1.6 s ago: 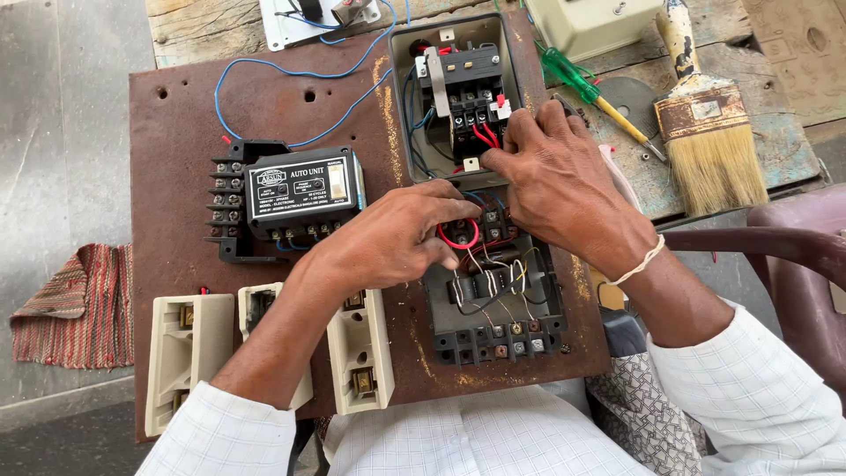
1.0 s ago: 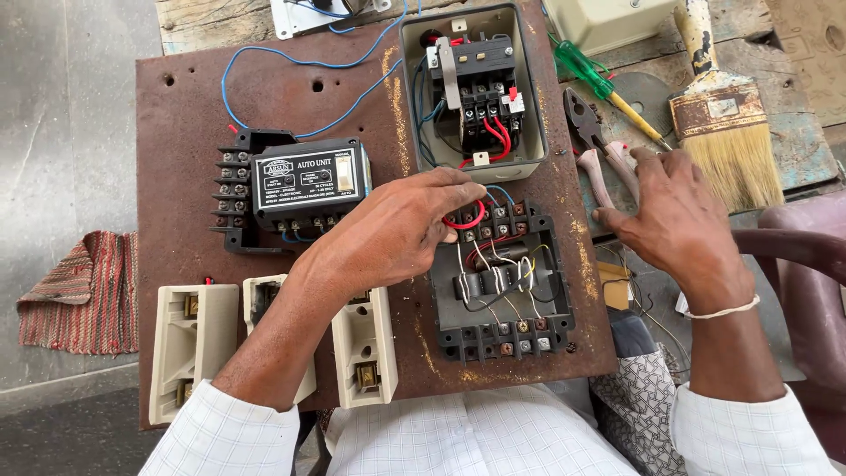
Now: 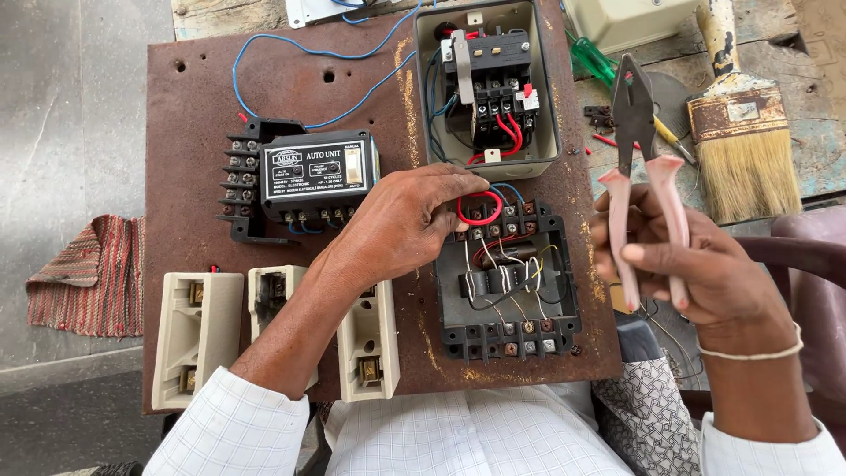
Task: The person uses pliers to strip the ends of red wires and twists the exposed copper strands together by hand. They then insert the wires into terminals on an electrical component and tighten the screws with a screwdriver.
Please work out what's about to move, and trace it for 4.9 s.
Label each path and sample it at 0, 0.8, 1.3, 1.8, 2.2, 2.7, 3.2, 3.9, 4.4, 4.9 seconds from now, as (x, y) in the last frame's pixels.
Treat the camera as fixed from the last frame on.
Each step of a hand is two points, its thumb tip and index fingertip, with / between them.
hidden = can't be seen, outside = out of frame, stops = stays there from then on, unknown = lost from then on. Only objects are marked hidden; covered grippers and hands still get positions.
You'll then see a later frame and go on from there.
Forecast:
pink-handled pliers: (640, 175) (583, 261) (567, 261) (551, 246) (549, 243) (548, 237) (543, 234) (559, 226) (549, 227) (543, 229)
short red wire: (481, 217) (476, 203) (474, 198) (476, 204) (474, 204) (475, 198) (473, 195) (475, 193) (476, 192) (480, 188)
left hand: (453, 218)/(483, 183) (461, 215)/(470, 180) (465, 217)/(472, 178) (472, 220)/(469, 205) (471, 220)/(468, 202) (443, 205)/(464, 194) (461, 214)/(459, 202) (442, 197)/(470, 163) (480, 212)/(476, 184) (483, 207)/(483, 198)
right hand: (634, 251)/(611, 199) (630, 329)/(576, 268) (630, 321)/(571, 266) (619, 313)/(555, 259) (608, 303)/(558, 259) (614, 302)/(553, 255) (591, 290)/(550, 253) (601, 276)/(569, 258) (592, 279)/(558, 258) (580, 279)/(548, 261)

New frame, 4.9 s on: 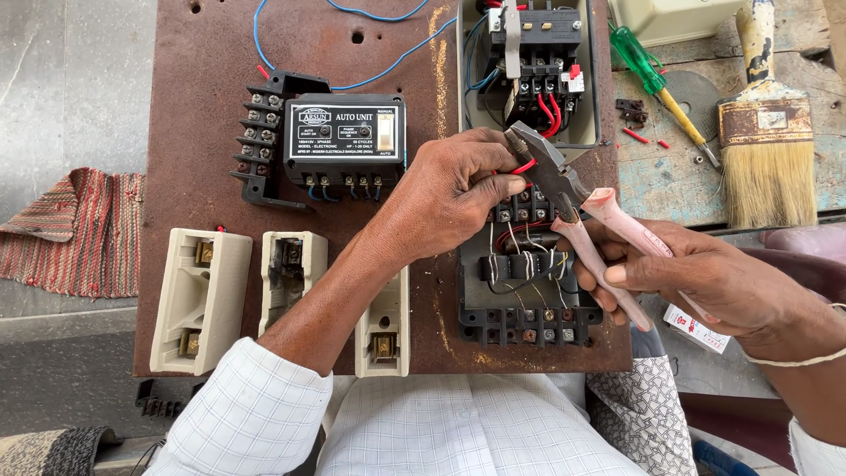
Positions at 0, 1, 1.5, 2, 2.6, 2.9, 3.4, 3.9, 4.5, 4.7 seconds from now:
pink-handled pliers: (584, 217) (574, 218) (569, 216) (565, 216) (662, 239) (655, 211) (623, 199) (605, 213) (616, 204) (605, 202)
short red wire: (521, 168) (516, 167) (516, 156) (515, 158) (492, 148) (504, 152) (507, 138) (503, 137) (513, 148) (518, 152)
left hand: (523, 188)/(521, 179) (512, 184)/(520, 179) (509, 169)/(517, 168) (514, 167)/(510, 177) (495, 170)/(495, 167) (495, 164)/(511, 161) (505, 149)/(512, 144) (506, 152)/(516, 149) (514, 160)/(520, 155) (516, 164)/(521, 160)
right hand: (609, 272)/(571, 252) (614, 287)/(563, 242) (592, 276)/(551, 239) (564, 281)/(538, 239) (707, 310)/(608, 277) (654, 293)/(632, 234) (623, 241)/(651, 169) (616, 259)/(624, 205) (615, 256)/(618, 245) (616, 257)/(604, 223)

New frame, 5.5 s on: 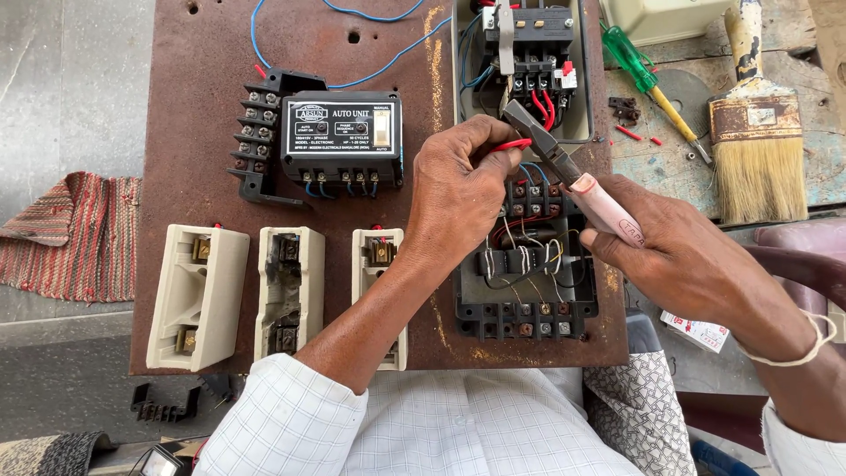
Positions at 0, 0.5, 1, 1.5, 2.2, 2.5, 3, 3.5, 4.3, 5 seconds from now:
pink-handled pliers: (582, 188) (572, 184) (574, 186) (578, 192) (572, 173) (574, 179) (574, 184) (572, 197) (580, 200) (698, 166)
short red wire: (510, 144) (501, 136) (509, 142) (512, 155) (492, 137) (502, 135) (503, 135) (509, 144) (486, 140) (514, 120)
left hand: (518, 153)/(526, 146) (511, 142)/(520, 152) (518, 151)/(519, 155) (518, 161)/(513, 157) (507, 138)/(522, 138) (515, 143)/(518, 144) (515, 141)/(522, 149) (532, 152)/(542, 156) (522, 138)/(535, 155) (501, 131)/(497, 121)
right hand: (577, 238)/(578, 184) (572, 247)/(567, 178) (585, 248)/(578, 202) (589, 255)/(596, 230) (586, 224)/(583, 146) (575, 224)/(578, 171) (564, 231)/(578, 207) (511, 120)/(512, 137) (539, 79)/(546, 125) (727, 116)/(683, 112)

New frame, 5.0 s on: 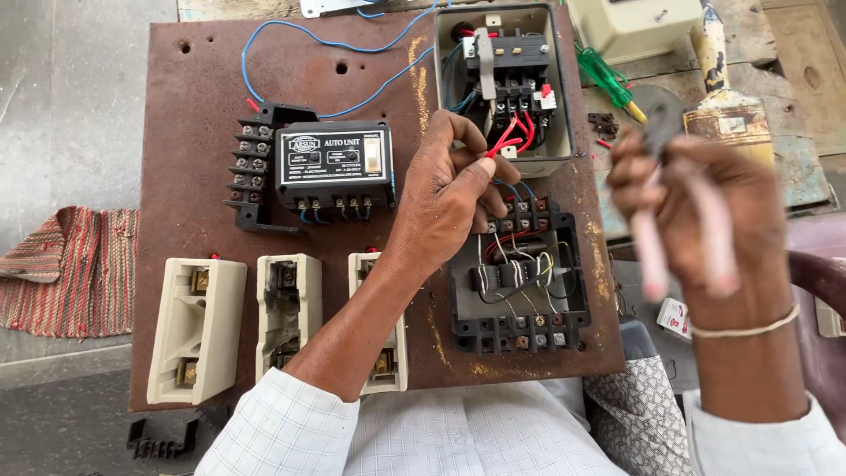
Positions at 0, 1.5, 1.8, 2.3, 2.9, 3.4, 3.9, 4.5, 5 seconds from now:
pink-handled pliers: (668, 185) (571, 189) (571, 196) (572, 188) (575, 207) (569, 212) (560, 213) (596, 200) (630, 158)
short red wire: (497, 149) (507, 170) (505, 182) (496, 204) (517, 170) hidden hidden (481, 162) (499, 147)
left hand: (486, 160)/(482, 151) (519, 164)/(531, 158) (524, 167)/(532, 160) (514, 166)/(529, 161) (520, 176)/(521, 176) (521, 153)/(530, 162) (511, 161)/(522, 180) (525, 164)/(488, 190) (498, 148)/(512, 172)
right hand: (688, 140)/(650, 137) (580, 243)/(578, 166) (565, 216)/(578, 170) (571, 220)/(580, 154) (569, 254)/(576, 226) (565, 190)/(536, 167) (476, 130)/(492, 157) (548, 71)/(544, 111) (591, 74)/(625, 81)

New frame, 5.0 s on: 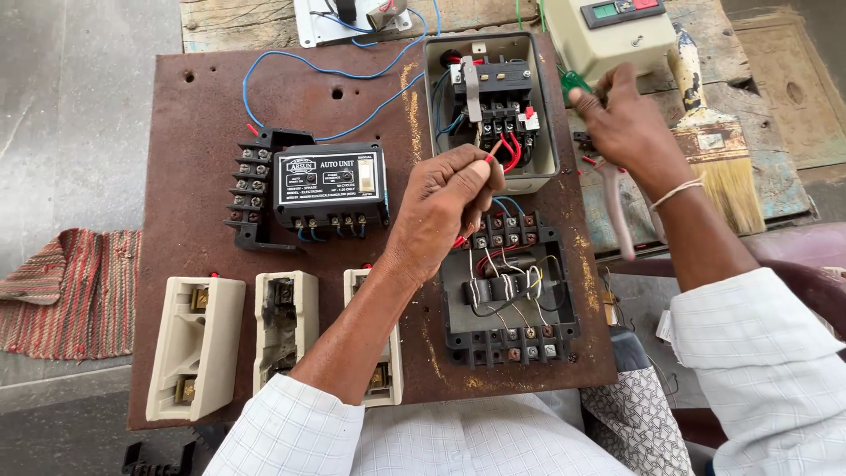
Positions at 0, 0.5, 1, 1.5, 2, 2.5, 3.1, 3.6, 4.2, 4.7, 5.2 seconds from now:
short red wire: (486, 163) (496, 164) (504, 176) (505, 182) (508, 182) (508, 184) (505, 186) (503, 190) (504, 186) (503, 187) (466, 206)
left hand: (486, 163)/(500, 186) (492, 173)/(508, 181) (494, 185)/(508, 178) (491, 188)/(503, 175) (490, 193)/(504, 178) (492, 193)/(506, 180) (494, 190)/(504, 179) (493, 193)/(499, 183) (492, 190)/(499, 184) (497, 191)/(505, 186) (466, 153)/(481, 168)
right hand: (575, 91)/(608, 98) (582, 103)/(595, 87) (519, 188)/(516, 172) (534, 159)/(527, 196) (519, 186)/(537, 191) (539, 183)/(554, 172) (525, 196)/(528, 163) (529, 174)/(529, 208) (514, 191)/(515, 215) (520, 198)/(507, 178) (538, 158)/(526, 196)

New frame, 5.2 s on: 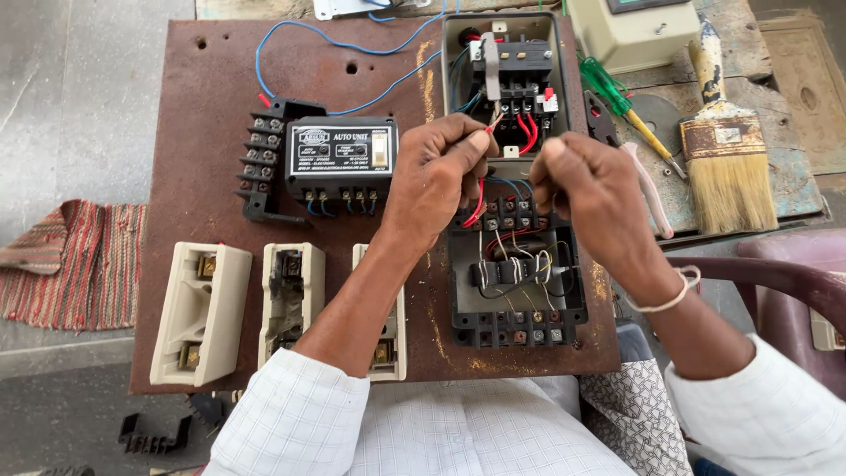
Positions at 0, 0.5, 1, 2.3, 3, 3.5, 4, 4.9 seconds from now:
short red wire: (478, 192) (483, 200) (503, 175) stops
left hand: (482, 138)/(495, 153) (492, 161)/(492, 167) (505, 184)/(518, 174) (500, 173)/(499, 179) (502, 177)/(500, 181) (499, 177)/(499, 171) (497, 175)/(495, 173) (497, 179)/(501, 172)
right hand: (554, 144)/(539, 183) (505, 208)/(510, 198) (525, 170)/(540, 175) (517, 188)/(530, 153) (550, 154)/(533, 196) (515, 178)/(525, 176) (511, 196)/(529, 152) (526, 180)/(511, 170)

